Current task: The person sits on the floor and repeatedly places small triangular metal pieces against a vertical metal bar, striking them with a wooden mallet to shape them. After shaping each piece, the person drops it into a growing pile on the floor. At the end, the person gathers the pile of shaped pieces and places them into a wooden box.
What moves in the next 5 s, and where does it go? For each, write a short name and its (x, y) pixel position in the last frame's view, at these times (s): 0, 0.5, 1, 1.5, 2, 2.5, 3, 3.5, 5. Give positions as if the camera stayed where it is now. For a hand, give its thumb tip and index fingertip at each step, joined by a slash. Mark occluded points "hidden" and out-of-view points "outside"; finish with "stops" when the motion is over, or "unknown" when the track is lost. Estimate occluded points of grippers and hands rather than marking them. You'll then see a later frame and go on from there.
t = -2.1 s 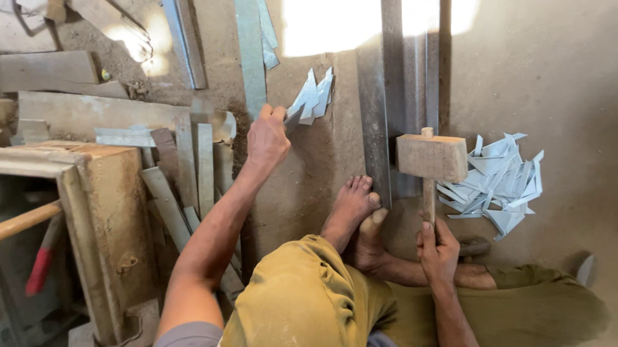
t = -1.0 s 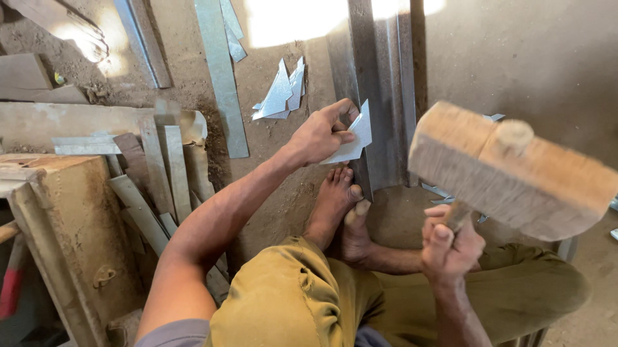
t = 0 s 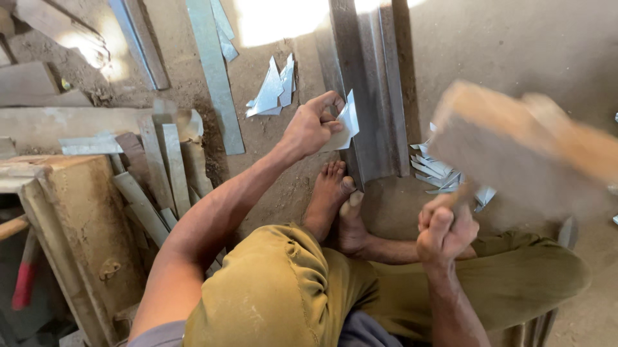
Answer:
wooden mallet: (517, 159) (444, 146) (494, 90) (452, 109) (468, 117) (485, 101) (443, 100) (438, 125) (442, 154)
triangular metal piece: (346, 124) (345, 119) (346, 117) (346, 116) (392, 93) (387, 96) (387, 96) hidden (344, 100)
left hand: (339, 126)/(341, 113) (338, 121)/(336, 109) (344, 119)/(337, 115) (347, 116)/(337, 119) (382, 88)/(380, 83) (380, 89)/(373, 75) (382, 86)/(379, 76) (371, 148)/(381, 141) (331, 94)/(329, 95)
right hand: (436, 201)/(423, 205) (421, 190)/(408, 195) (444, 166)/(420, 181) (420, 168)/(404, 190) (443, 187)/(444, 186) (441, 176)/(445, 162) (428, 177)/(441, 163) (415, 192)/(435, 169) (412, 192)/(415, 188)

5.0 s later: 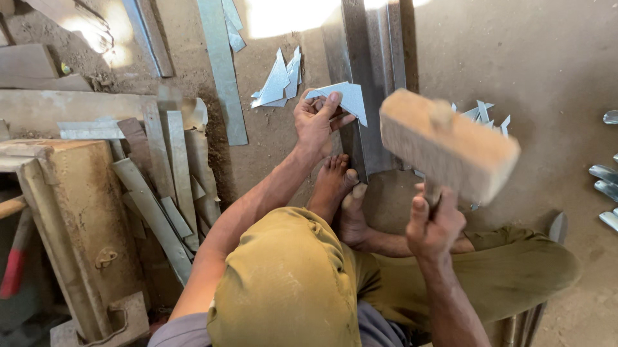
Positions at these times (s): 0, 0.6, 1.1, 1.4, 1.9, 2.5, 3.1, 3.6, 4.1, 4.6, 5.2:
wooden mallet: (444, 152) (513, 123) (554, 152) (577, 119) (592, 95) (400, 106) (430, 93) (489, 90) (482, 115) (459, 109) (402, 131)
triangular metal piece: (348, 99) (347, 96) (347, 98) (347, 99) (348, 96) (348, 100) (347, 98) (400, 95) (396, 103) (394, 102) hidden
left hand: (335, 93)/(332, 94) (335, 93)/(331, 95) (335, 94)/(331, 96) (336, 93)/(331, 95) (346, 95)/(333, 75) (348, 101)/(332, 85) (348, 103)/(331, 84) (382, 116)/(390, 99) (376, 124)/(379, 112) (371, 126)/(379, 110) (300, 81)/(279, 58)
right hand: (413, 189)/(416, 186) (449, 192)/(443, 195) (455, 189)/(436, 181) (465, 175)/(437, 175) (511, 192)/(470, 190) (393, 168)/(394, 181) (410, 161)/(398, 176) (453, 165)/(447, 155) (436, 173)/(445, 159) (437, 169)/(450, 159) (402, 191)/(414, 178)

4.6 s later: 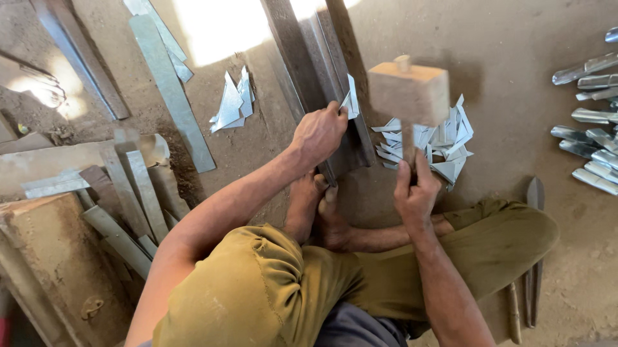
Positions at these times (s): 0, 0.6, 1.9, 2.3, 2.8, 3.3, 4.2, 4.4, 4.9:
wooden mallet: (408, 96) (360, 127) (384, 100) (362, 95) (480, 168) (371, 128) (449, 67) (521, 113) (399, 101)
left hand: (333, 127)/(338, 110) (255, 98)/(229, 80) (310, 128)/(307, 113) (308, 129)/(307, 110) (304, 130)/(304, 117) (303, 128)/(300, 116) (307, 123)/(299, 118) (308, 120)/(299, 120) (321, 144)/(309, 142)
right hand: (402, 158)/(413, 145) (373, 185)/(383, 169) (394, 178)/(388, 177) (376, 162)/(381, 168) (413, 210)/(398, 200) (379, 178)/(381, 187) (422, 149)/(404, 168) (438, 178)/(404, 185) (390, 169)/(384, 185)

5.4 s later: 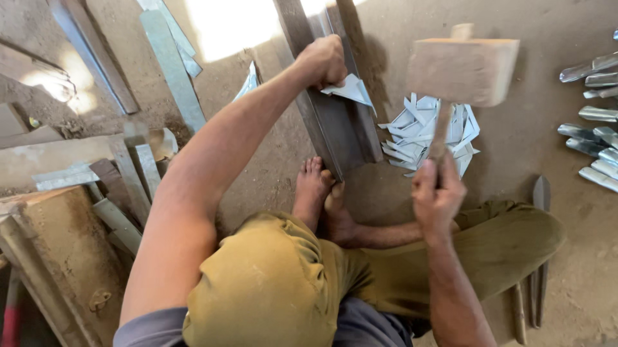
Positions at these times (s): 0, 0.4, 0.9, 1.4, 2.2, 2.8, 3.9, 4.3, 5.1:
wooden mallet: (459, 77) (388, 93) (405, 98) (402, 118) (431, 122) (379, 120) (477, 71) (456, 69) (396, 81)
triangular metal piece: (352, 92) (345, 93) (351, 94) (365, 178) (311, 105) stops
left hand: (339, 81)/(331, 78) (336, 81)/(332, 76) (335, 78)/(332, 76) (345, 188)/(345, 179) (300, 106)/(299, 107) (300, 104)/(296, 106) (302, 105)/(299, 105) (296, 100)/(293, 97) (318, 114)/(296, 101)
right hand: (429, 158)/(429, 145) (399, 168)/(404, 153) (400, 170)/(408, 156) (376, 185)/(364, 178) (420, 184)/(423, 176) (388, 180)/(397, 186) (418, 164)/(401, 177) (429, 148)/(412, 166) (397, 157)/(381, 178)

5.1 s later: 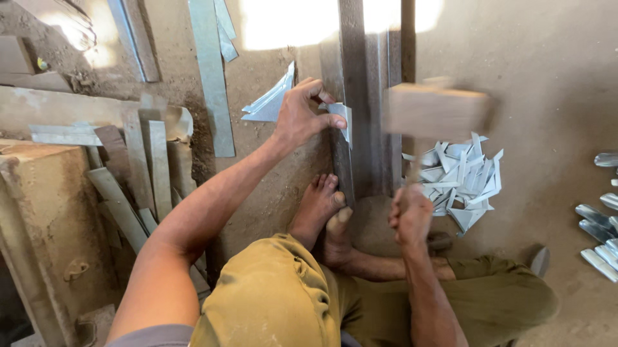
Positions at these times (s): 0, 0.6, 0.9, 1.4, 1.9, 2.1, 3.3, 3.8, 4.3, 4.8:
wooden mallet: (435, 114) (457, 128) (487, 132) (469, 139) (458, 130) (510, 171) (421, 147) (482, 180) (470, 150) (515, 204)
triangular metal piece: (343, 119) (408, 127) (394, 123) (391, 126) (396, 124) (437, 171) hidden hidden hidden hidden
left hand: (347, 127)/(327, 107) (385, 131)/(402, 114) (371, 150)/(378, 139) (367, 150)/(375, 136) (369, 152)/(375, 142) (388, 157)/(406, 147) (344, 141)/(344, 125) (344, 141)/(346, 129) (340, 136)/(341, 125) (340, 138)/(340, 129)
right hand: (414, 189)/(391, 204) (431, 193)/(419, 191) (441, 197)/(436, 183) (429, 201)/(428, 189) (436, 198)/(435, 189) (450, 225)/(448, 210) (409, 215)/(405, 210) (422, 218)/(414, 221) (435, 226)/(419, 232) (440, 233)/(419, 233)

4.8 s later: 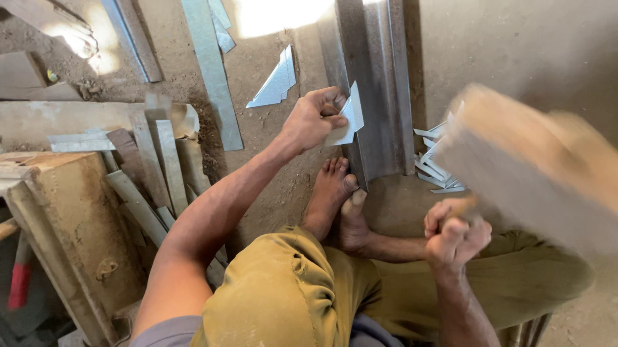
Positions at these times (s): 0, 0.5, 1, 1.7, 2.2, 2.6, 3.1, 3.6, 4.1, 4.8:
wooden mallet: (536, 173) (468, 146) (505, 90) (468, 104) (513, 106) (442, 102) (439, 116) (440, 134) (439, 136) (439, 151)
triangular metal piece: (350, 117) (349, 115) (348, 113) (353, 112) (393, 92) (387, 93) (392, 96) (397, 184) (342, 101) (347, 104)
left hand: (345, 121)/(345, 112) (344, 119)/(337, 114) (348, 115)/(338, 108) (366, 141)/(348, 137) (382, 80)/(372, 74) (379, 80)/(373, 76) (380, 78)/(377, 74) (374, 211)/(377, 187) (329, 95)/(335, 96) (332, 97)/(338, 100)
right hand: (456, 211)/(434, 212) (421, 189)/(412, 191) (461, 168)/(427, 187) (433, 179)/(422, 192) (449, 181)/(439, 182) (434, 183)/(423, 190) (425, 187)/(425, 195) (401, 200)/(394, 200) (432, 189)/(447, 177) (424, 199)/(427, 195)

